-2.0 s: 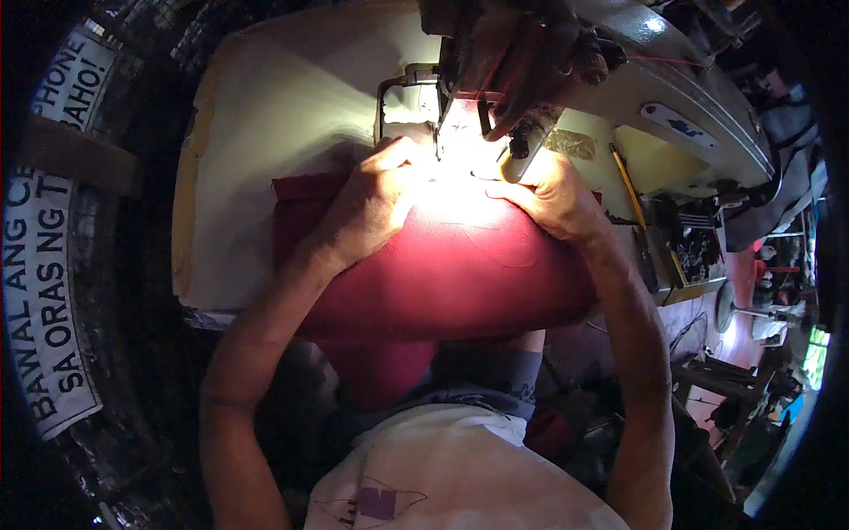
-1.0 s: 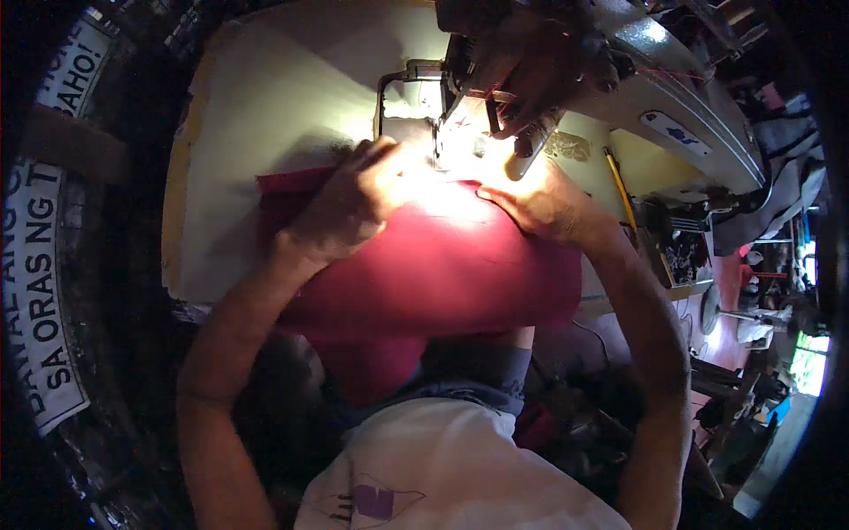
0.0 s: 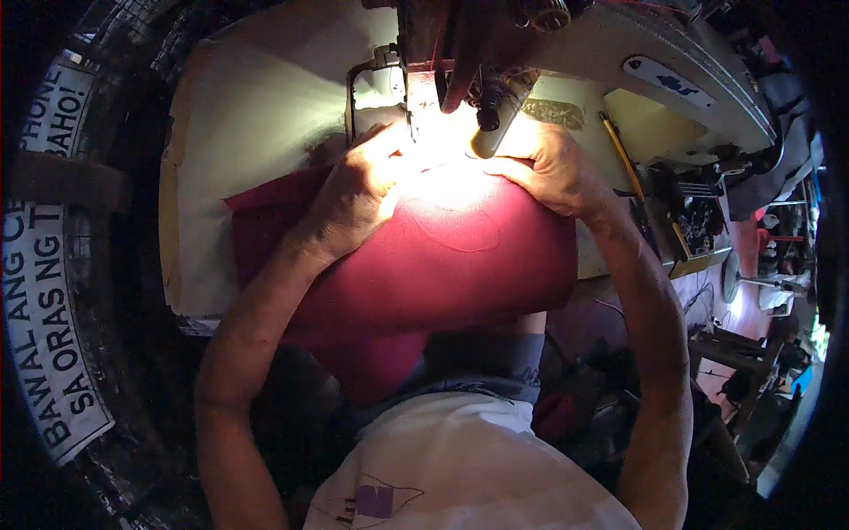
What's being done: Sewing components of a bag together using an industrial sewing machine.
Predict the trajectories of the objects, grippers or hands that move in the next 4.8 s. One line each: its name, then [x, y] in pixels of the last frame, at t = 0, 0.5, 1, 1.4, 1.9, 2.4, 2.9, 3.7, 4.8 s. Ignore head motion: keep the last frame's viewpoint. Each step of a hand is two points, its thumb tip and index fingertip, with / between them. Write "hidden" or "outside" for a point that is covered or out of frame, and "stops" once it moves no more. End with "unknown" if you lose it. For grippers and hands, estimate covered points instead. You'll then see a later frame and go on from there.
large red fabric bag panel: [409, 257] [412, 260] [398, 258] [383, 264] [384, 263] [384, 272] [385, 266] [391, 267] [378, 277]
left hand: [404, 180]/[434, 166] [402, 191]/[429, 177] [374, 197]/[394, 176] [392, 182]/[407, 169] [397, 182]/[415, 172] [400, 197]/[401, 190] [415, 180]/[437, 161] [430, 172]/[457, 156] [437, 180]/[479, 164]
right hand: [486, 170]/[498, 170] [507, 184]/[464, 168] [484, 179]/[442, 164] [474, 172]/[471, 156] [486, 171]/[461, 159] [498, 182]/[449, 163] [493, 163]/[487, 148] [510, 174]/[493, 160] [513, 202]/[491, 175]

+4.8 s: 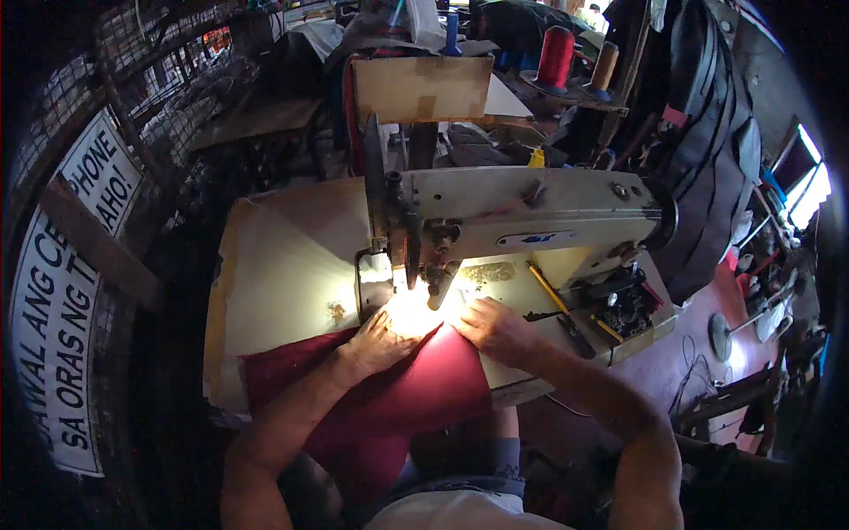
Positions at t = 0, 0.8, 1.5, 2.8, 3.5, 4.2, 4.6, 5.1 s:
large red fabric bag panel: [378, 395] [379, 401] [385, 394] [394, 379] [406, 372] [415, 367] [402, 385] [397, 382]
small red fabric pocket piece: hidden hidden hidden hidden hidden [548, 507] [578, 499] [406, 409]
left hand: [416, 328]/[443, 314] [419, 330]/[424, 322] [400, 333]/[412, 323] [379, 317]/[375, 313] [369, 320]/[376, 316] [407, 351]/[401, 346] [415, 380]/[400, 378] [370, 395]/[371, 387]
right hand: [469, 337]/[452, 321] [468, 344]/[458, 323] [476, 337]/[465, 313] [509, 349]/[505, 336] [612, 386]/[618, 371] [555, 515]/[576, 512] [584, 496]/[599, 485] [437, 439]/[432, 426]

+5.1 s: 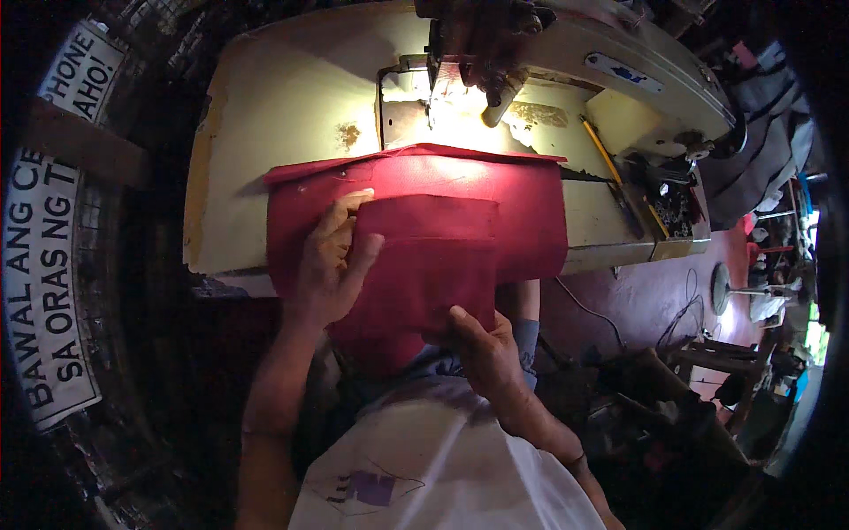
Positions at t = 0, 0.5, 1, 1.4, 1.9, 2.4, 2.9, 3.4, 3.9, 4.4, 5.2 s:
small red fabric pocket piece: [424, 265] [426, 250] [429, 252] [427, 250] [417, 252] [439, 249] [393, 246] [396, 246] [400, 259] [406, 253] [405, 250]
left hand: [383, 243]/[386, 233] [380, 214]/[350, 194] [363, 214]/[342, 191] [360, 209]/[335, 183] [357, 211]/[354, 201] [408, 241]/[373, 202] [390, 241]/[371, 205] [380, 227]/[371, 218] [371, 204]/[363, 205] [371, 206]/[358, 206] [367, 210]/[364, 203]
right hand: [461, 308]/[454, 291] [492, 241]/[501, 202] [488, 254]/[496, 216] [483, 260]/[495, 217] [475, 264]/[490, 219] [490, 266]/[512, 225] [401, 275]/[392, 219] [403, 247]/[413, 196] [399, 261]/[410, 203] [402, 256]/[429, 206] [393, 261]/[431, 197]

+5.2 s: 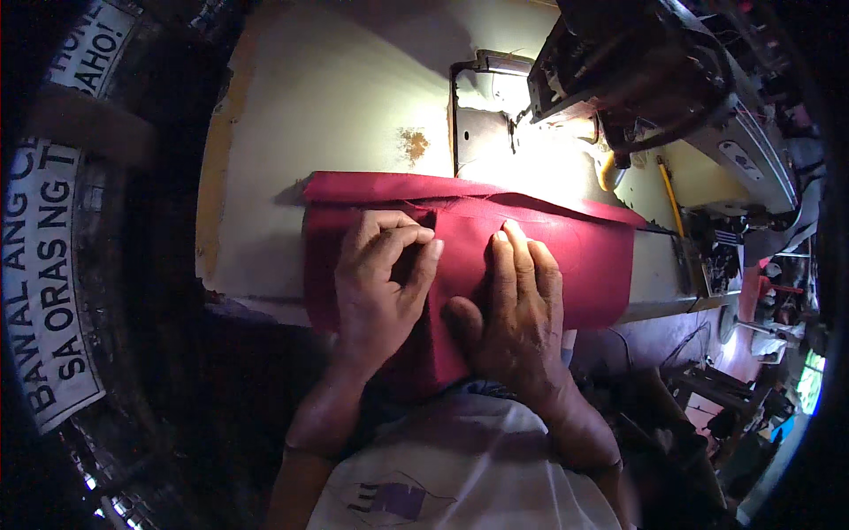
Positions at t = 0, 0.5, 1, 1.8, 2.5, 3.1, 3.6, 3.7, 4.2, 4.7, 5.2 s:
small red fabric pocket piece: [464, 289] [485, 295] [486, 291] [490, 300] [485, 300] [488, 298] [486, 280] [487, 277] stops
left hand: [430, 244]/[427, 236] [436, 274]/[433, 242] [414, 275]/[426, 235] [405, 280]/[407, 174] [420, 280]/[410, 168] [412, 278]/[405, 170] [411, 262]/[407, 169] [413, 260]/[404, 168] [418, 260]/[423, 185] [419, 260]/[436, 214] [402, 261]/[426, 214]
right hand: [452, 303]/[505, 237] [509, 336]/[567, 244] [552, 300]/[564, 263] [548, 312]/[560, 278] [555, 303]/[561, 272] [550, 304]/[558, 270] [553, 289]/[563, 256] [553, 288]/[562, 255] [555, 286]/[564, 252] [558, 286]/[565, 253] [546, 286]/[557, 246]

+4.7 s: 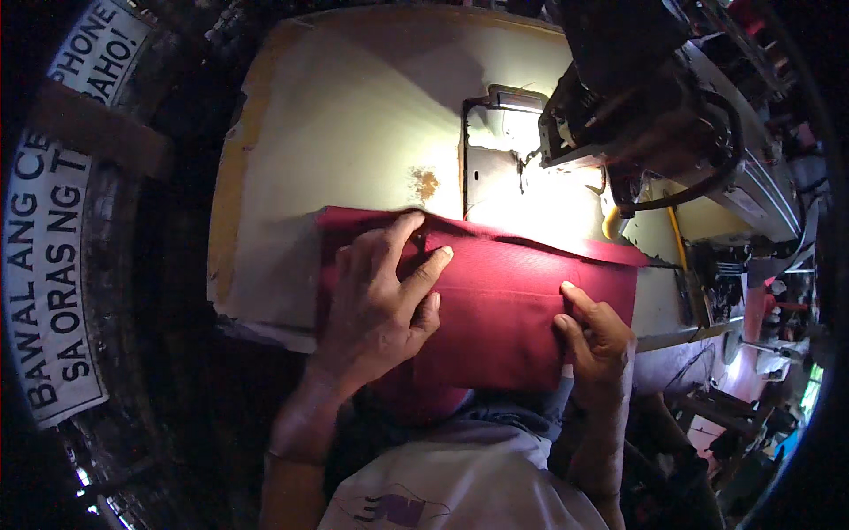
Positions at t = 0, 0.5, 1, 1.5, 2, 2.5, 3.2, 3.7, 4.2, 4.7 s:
left hand: [427, 296]/[445, 252] [411, 296]/[435, 252] [410, 297]/[430, 251] [421, 293]/[435, 242] [546, 257]/[550, 242] [551, 266]/[560, 246] [547, 259]/[557, 238] [545, 263]/[554, 247] [548, 267]/[562, 251] [544, 262]/[567, 254]
right hand: [561, 321]/[569, 289] [549, 322]/[561, 283] [545, 322]/[561, 275] [549, 317]/[563, 272] [553, 300]/[561, 270] [557, 297]/[564, 272] [580, 256]/[583, 243] [585, 270]/[578, 251] [583, 282]/[576, 258] [598, 275]/[590, 247]

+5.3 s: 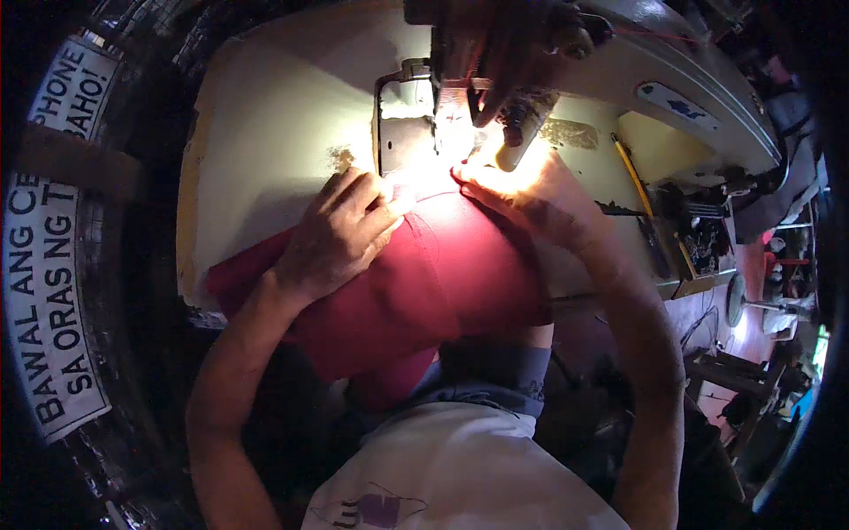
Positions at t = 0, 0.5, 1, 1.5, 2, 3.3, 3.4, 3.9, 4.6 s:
large red fabric bag panel: [395, 281] [398, 279] [397, 280] [402, 275] [406, 269] [406, 280] [403, 280] [436, 309] [531, 293]
small red fabric pocket piece: [369, 294] [372, 294] [373, 295] [375, 293] [371, 289] [371, 295] [366, 295] [378, 324] [490, 316]
left hand: [389, 232]/[402, 207] [388, 229]/[418, 201] [389, 232]/[420, 199] [404, 203]/[441, 191] [422, 203]/[451, 192] [443, 206]/[483, 183] [436, 201]/[475, 182] [418, 224]/[452, 192] [463, 223]/[454, 204]
right hand: [480, 191]/[472, 176] [481, 176]/[467, 167] [496, 187]/[466, 175] [503, 178]/[484, 161] [508, 188]/[498, 171] [508, 376]/[496, 347] [466, 378]/[457, 366] [519, 391]/[525, 353] [517, 205]/[529, 178]

